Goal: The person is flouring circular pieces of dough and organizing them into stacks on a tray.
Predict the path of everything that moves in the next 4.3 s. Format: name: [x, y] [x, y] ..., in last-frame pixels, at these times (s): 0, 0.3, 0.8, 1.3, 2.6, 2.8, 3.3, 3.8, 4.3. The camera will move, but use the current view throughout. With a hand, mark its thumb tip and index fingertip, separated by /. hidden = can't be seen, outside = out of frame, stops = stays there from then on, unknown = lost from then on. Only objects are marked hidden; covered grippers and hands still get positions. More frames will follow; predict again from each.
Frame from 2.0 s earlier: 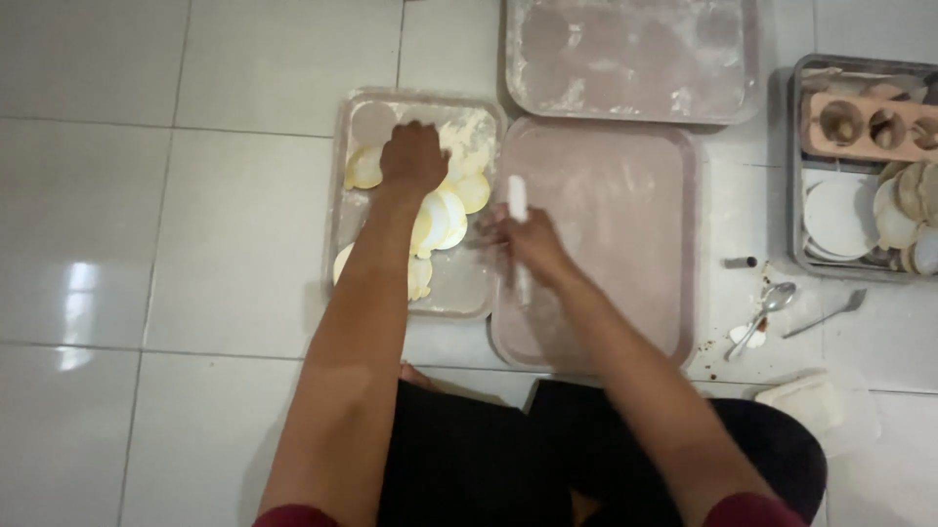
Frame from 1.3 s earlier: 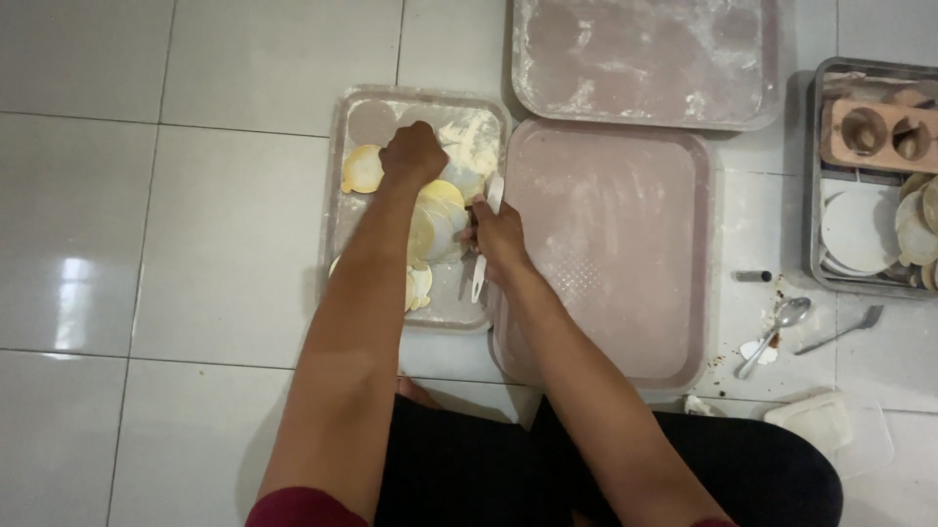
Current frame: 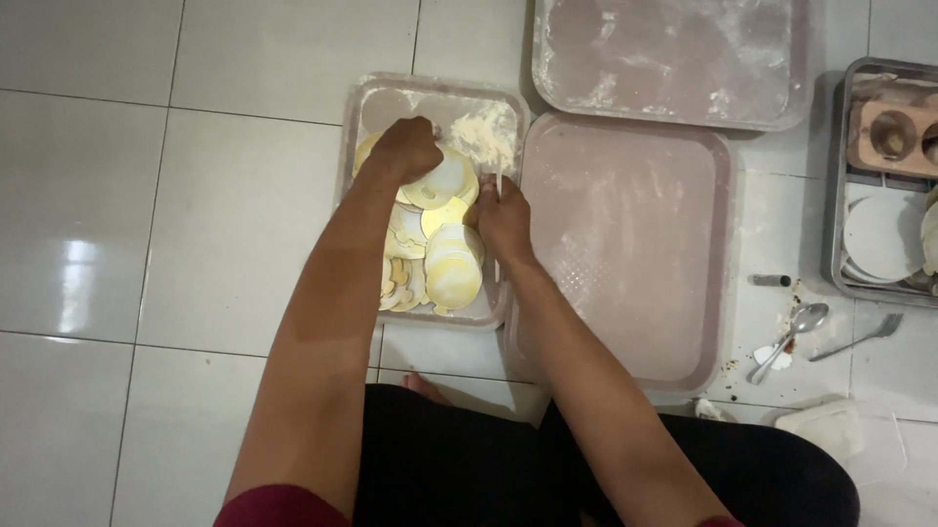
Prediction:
white plastic spatula: [498, 220] [472, 202] [485, 232] hidden [453, 178] [490, 158] [492, 162] [529, 202] [752, 246]
large yellow discs: [366, 152] [366, 152] [389, 142] [396, 172] [391, 201] stops
left hand: [428, 153]/[425, 143] [418, 164]/[417, 159] [396, 160]/[387, 123] [419, 178]/[398, 135] [442, 173]/[444, 160] [440, 177]/[438, 164] [445, 178]/[446, 167] [430, 185]/[426, 167] [519, 251]/[499, 231]
right hand: [494, 187]/[485, 187] [460, 198]/[451, 201] [473, 255]/[495, 244] [447, 169]/[468, 158] [463, 189]/[460, 167] [497, 171]/[497, 148] [498, 176]/[499, 157] [523, 208]/[530, 200] [747, 246]/[746, 251]

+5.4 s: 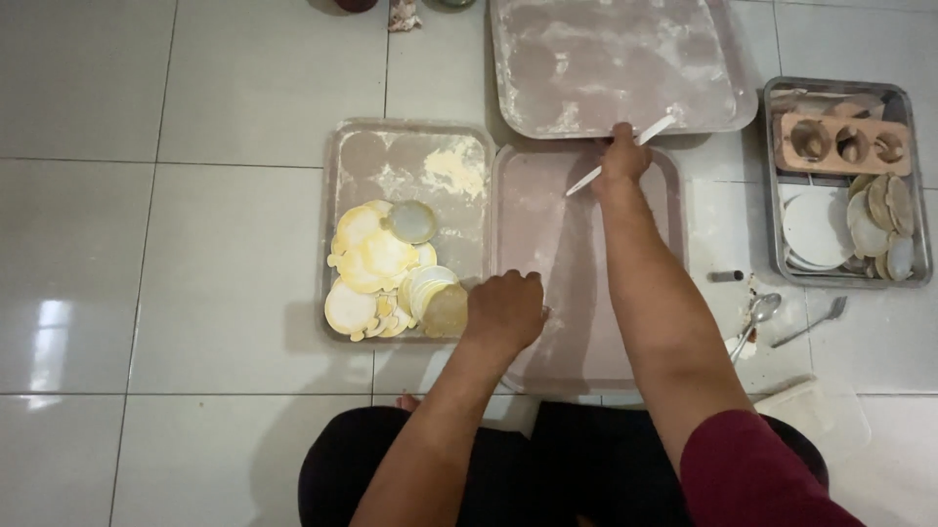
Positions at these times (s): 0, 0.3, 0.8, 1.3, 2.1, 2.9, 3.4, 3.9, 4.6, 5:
white plastic spatula: [621, 155] [717, 155] [754, 240] [717, 253] [683, 261] [689, 138] [684, 141] [832, 123] [726, 157] [711, 168]
large flour-streaked pink tray: [619, 56] [653, 58] [626, 218] [603, 259] [589, 258] [595, 248] stops
smaller pink tray: hidden [611, 75] [611, 75] [611, 75] [611, 75] [611, 75] [584, 39] [689, 51] [611, 234] [607, 245]
left hand: [535, 304]/[525, 283] [531, 295]/[520, 267] [496, 270]/[484, 272] [502, 299]/[491, 300] [515, 303]/[491, 278] [532, 309]/[517, 283] [533, 295]/[528, 290] [520, 294]/[511, 289] [509, 283]/[493, 274] [528, 310]/[515, 306]
right hand: [619, 122]/[628, 134] [719, 121]/[728, 125] [727, 245]/[737, 231] [701, 257]/[702, 241] [683, 275]/[689, 265] [669, 137]/[664, 147] [684, 98]/[687, 104] [840, 92]/[834, 86] [710, 125]/[715, 152] [683, 145]/[692, 163]

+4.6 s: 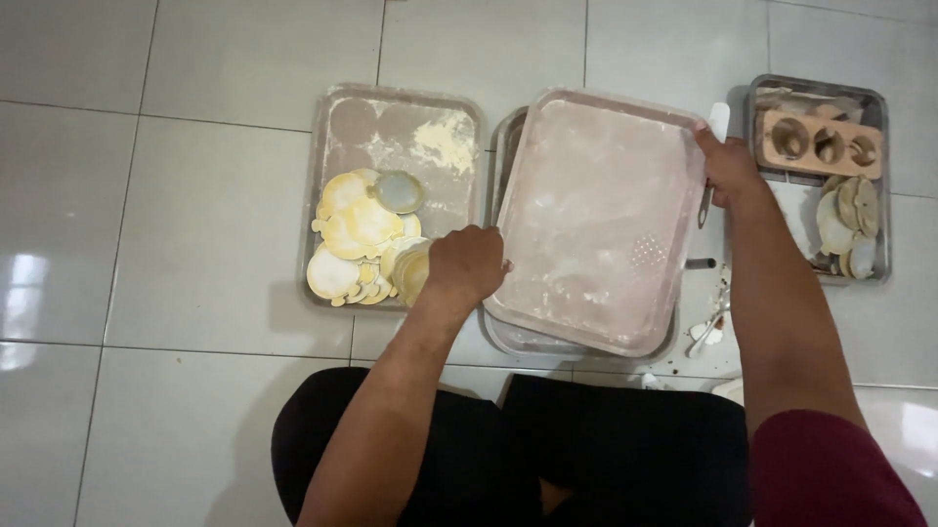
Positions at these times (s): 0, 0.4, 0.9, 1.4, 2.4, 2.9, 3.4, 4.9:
white plastic spatula: [714, 154] [699, 164] [640, 251] [578, 342] hidden hidden [488, 177] [555, 196]
floured tray holding round discs: [396, 198] [396, 198] [396, 198] [396, 198] [396, 198] [387, 192] [396, 149] [390, 151]
large flour-streaked pink tray: [564, 285] [564, 285] [564, 285] [592, 239] [585, 146] stops
smaller pink tray: [601, 222] [597, 234] [582, 230] [588, 231] [587, 145] stops
left hand: [500, 259]/[484, 251] [517, 288]/[504, 285] [519, 325]/[524, 280] [504, 323]/[507, 275] [519, 287]/[516, 267] [513, 273]/[517, 262] [528, 263]/[518, 243] [602, 368]/[592, 350]
right hand: [699, 121]/[704, 149] [673, 140]/[681, 159] [631, 248]/[632, 227] [572, 354]/[564, 333] [550, 236]/[560, 223] [498, 215]/[509, 210] [486, 191]/[495, 182] [724, 514]/[728, 507]

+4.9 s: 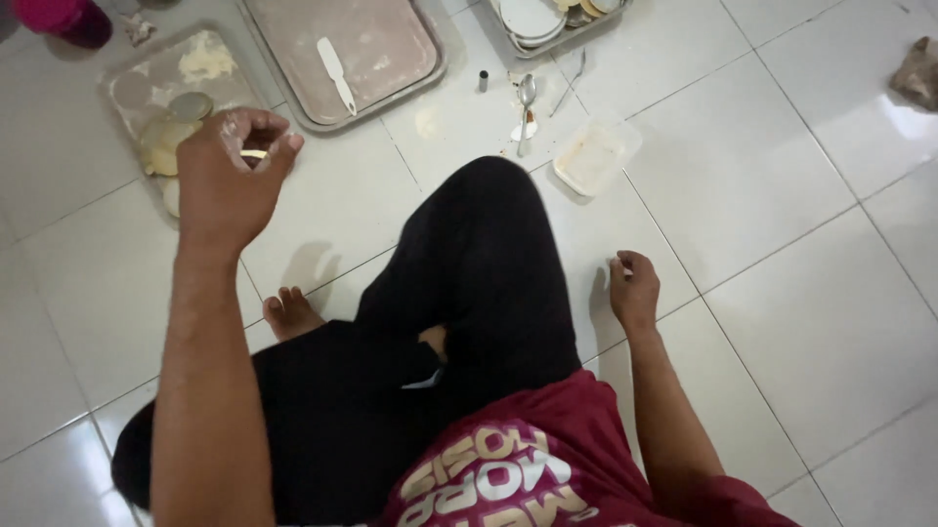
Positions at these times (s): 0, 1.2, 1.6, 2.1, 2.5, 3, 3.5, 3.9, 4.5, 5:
metal spoon: [525, 108] [525, 108] [525, 108] [545, 122] [548, 113] [604, 98] [644, 106] [649, 90] stops
metal fork: [569, 82] [569, 82] [569, 82] [569, 82] [569, 82] [601, 99] [643, 114] stops
small dark metal tube: [482, 81] [482, 81] [482, 81] [482, 81] [482, 81] [482, 81] [482, 81] [482, 81] [603, 109] [647, 103]
left hand: [291, 140]/[279, 132] outside [523, 147]/[529, 143] [494, 210]/[504, 205] [491, 207]/[499, 203] [480, 197]/[488, 193] [482, 199]/[490, 195] [484, 190]/[492, 187] [489, 185]/[497, 182] [493, 179]/[500, 178]
right hand: [615, 262]/[621, 257] [592, 311]/[614, 285] [553, 202]/[558, 196] [546, 139]/[554, 139] [552, 131]/[556, 130] [599, 113]/[604, 116] [630, 124]/[640, 126] [560, 113]/[567, 93] [603, 104]/[609, 101] [641, 112]/[660, 110]

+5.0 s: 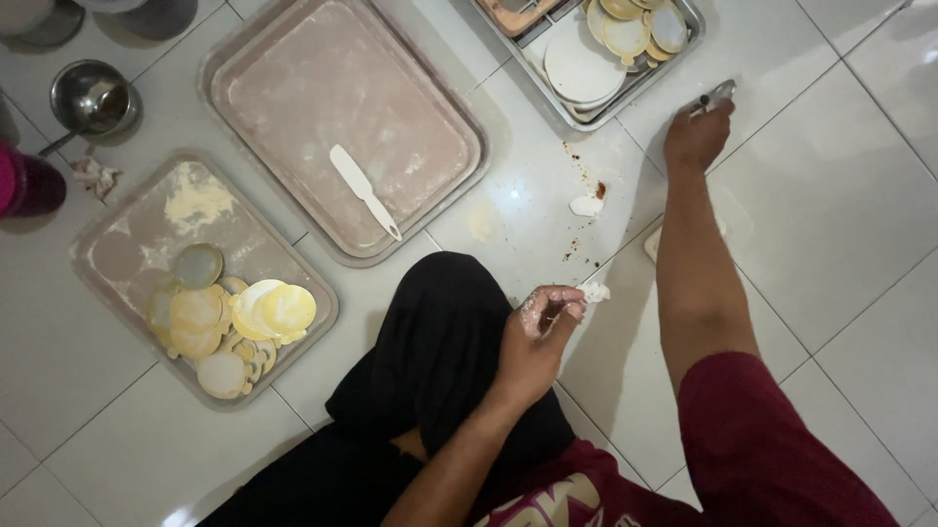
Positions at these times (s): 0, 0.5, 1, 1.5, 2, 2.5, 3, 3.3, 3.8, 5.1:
crumpled white tissue: [594, 293] [594, 293] [594, 293] [594, 293] [551, 234] [533, 239] stops
flat white scrap: [586, 205] [586, 205] [586, 205] [586, 205] [568, 200] [540, 211] stops
left hand: [578, 306]/[583, 299] [574, 316]/[581, 305] [619, 326]/[624, 318] [569, 263]/[572, 251] [464, 169]/[476, 160] [400, 181]/[415, 183] [453, 184]/[457, 199] [451, 185]/[454, 199] [420, 180]/[420, 187] [379, 187]/[382, 188]
right hand: [691, 110]/[715, 102] [618, 116]/[630, 84] [553, 200]/[547, 168] [610, 297]/[633, 266] [518, 237]/[587, 199] [529, 140]/[524, 108] [497, 159]/[479, 132] [485, 224]/[468, 189] [485, 251]/[465, 228] [446, 162]/[445, 160]

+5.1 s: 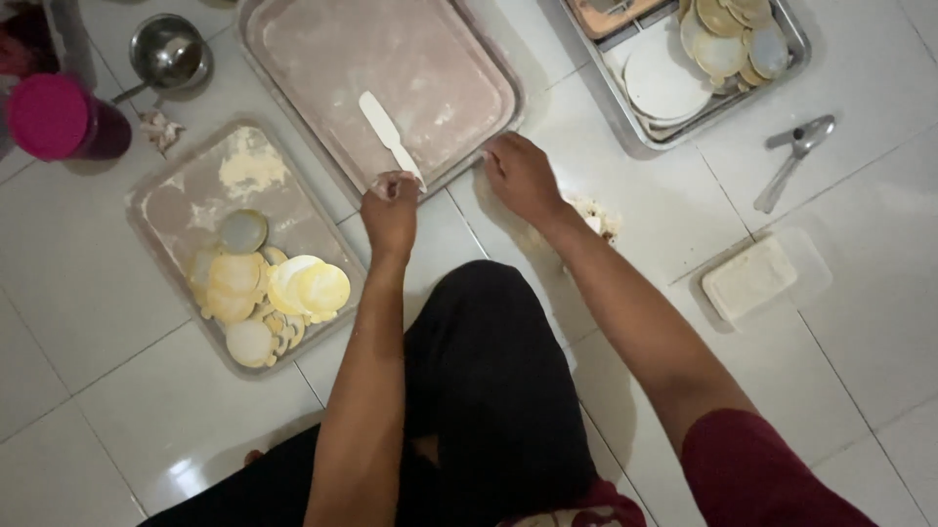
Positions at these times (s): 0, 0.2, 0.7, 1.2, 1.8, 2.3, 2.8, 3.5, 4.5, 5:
white plastic spatula: [391, 139] [380, 136] [374, 119] [538, 105] [502, 129] [492, 151] [442, 160] [525, 121] [605, 176] [595, 208]
left hand: [410, 177]/[413, 179] [398, 186]/[402, 188] [406, 207]/[413, 205] [406, 199]/[402, 201] [411, 192]/[411, 185] [411, 189]/[412, 186] [410, 195]/[411, 184] [399, 201]/[411, 191] [405, 201]/[408, 192] [401, 181]/[405, 176]
right hand: [485, 158]/[483, 155] [392, 141]/[397, 123] [390, 81]/[390, 103] [551, 115]/[552, 90] [534, 130]/[518, 116] [506, 155]/[491, 154] [467, 158]/[442, 155] [545, 128]/[516, 111] [622, 187]/[611, 154] [607, 224]/[605, 193]

